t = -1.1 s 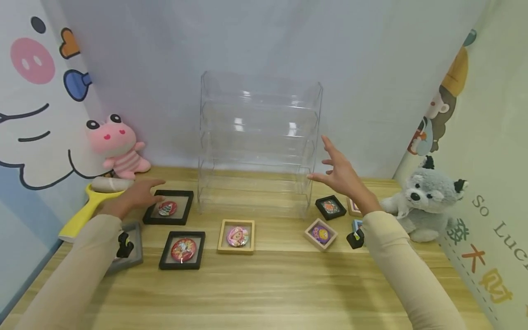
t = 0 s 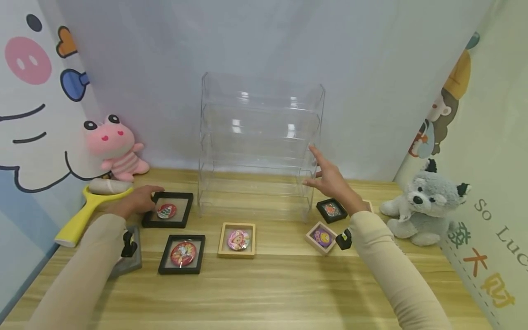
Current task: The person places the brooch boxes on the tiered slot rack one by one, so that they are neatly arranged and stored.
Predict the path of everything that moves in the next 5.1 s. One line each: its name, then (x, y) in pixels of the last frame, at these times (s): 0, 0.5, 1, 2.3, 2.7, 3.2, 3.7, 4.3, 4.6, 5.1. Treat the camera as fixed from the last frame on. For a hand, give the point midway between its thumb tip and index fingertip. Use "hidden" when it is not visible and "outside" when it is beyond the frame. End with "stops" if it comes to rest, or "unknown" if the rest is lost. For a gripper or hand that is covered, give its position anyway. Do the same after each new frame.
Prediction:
black box with Christmas tree brooch: (167, 211) (167, 211) (164, 209) (154, 179) (153, 155) (154, 123) (175, 98) (213, 93) (223, 90) (237, 97)
left hand: (163, 197) (159, 196) (156, 195) (148, 164) (144, 142) (140, 112) (160, 87) (198, 82) (209, 79) (224, 85)

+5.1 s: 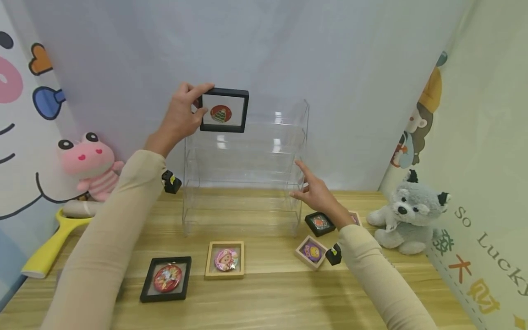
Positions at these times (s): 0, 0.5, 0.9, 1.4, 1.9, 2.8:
black box with Christmas tree brooch: (222, 112) (224, 120) (225, 125) (223, 128) (222, 128) hidden
left hand: (209, 100) (214, 109) (215, 113) (212, 115) (207, 112) unknown

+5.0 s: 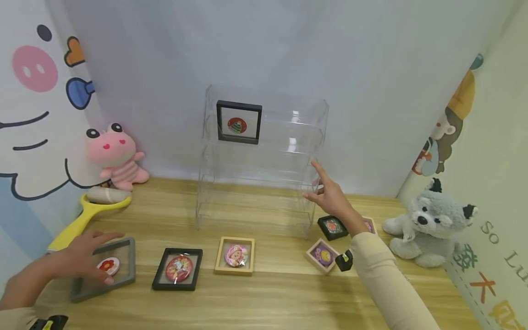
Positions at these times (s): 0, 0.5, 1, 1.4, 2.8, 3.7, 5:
gray box with red flower brooch: (107, 268) (106, 268) (107, 266) (118, 253) (120, 244) (146, 214) (242, 161)
left hand: (127, 248) (125, 252) (117, 253) (121, 246) (107, 227) (138, 200) (230, 147)

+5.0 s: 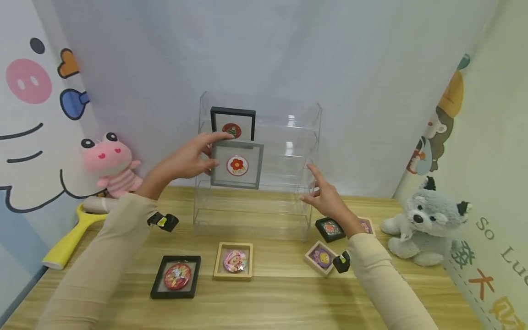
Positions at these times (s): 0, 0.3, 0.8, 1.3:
gray box with red flower brooch: (238, 165) (259, 155) (276, 140) hidden
left hand: (225, 152) (246, 143) (264, 129) unknown

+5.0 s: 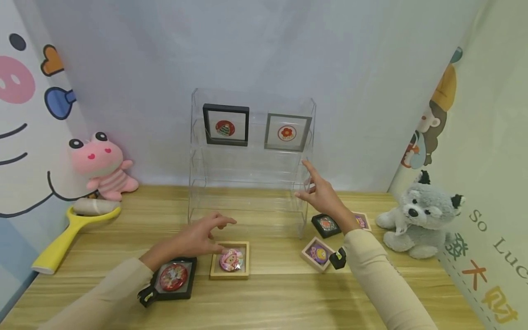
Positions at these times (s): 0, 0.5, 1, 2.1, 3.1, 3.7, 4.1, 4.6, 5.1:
light wooden box with pink brooch: (231, 260) (231, 260) (231, 259) (233, 257) (236, 249) (236, 248) (236, 237) (237, 196) (235, 162)
left hand: (231, 232) (228, 247) (227, 252) (227, 250) (228, 241) (228, 237) (227, 225) (229, 188) (227, 157)

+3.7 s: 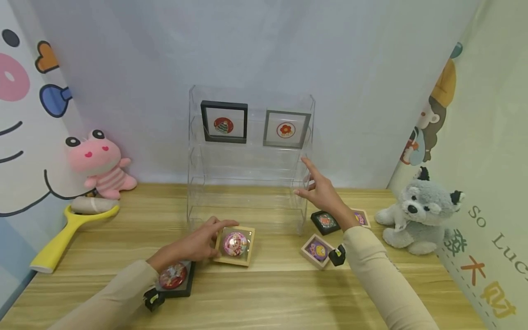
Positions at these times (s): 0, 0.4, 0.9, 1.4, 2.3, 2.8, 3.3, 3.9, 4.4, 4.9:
light wooden box with pink brooch: (235, 246) (235, 235) (236, 194) (234, 159) (229, 153) (231, 154) (229, 155) (226, 158) stops
left hand: (227, 235) (226, 223) (228, 186) (226, 154) (222, 147) (223, 147) (222, 147) (218, 148) (201, 163) (185, 204)

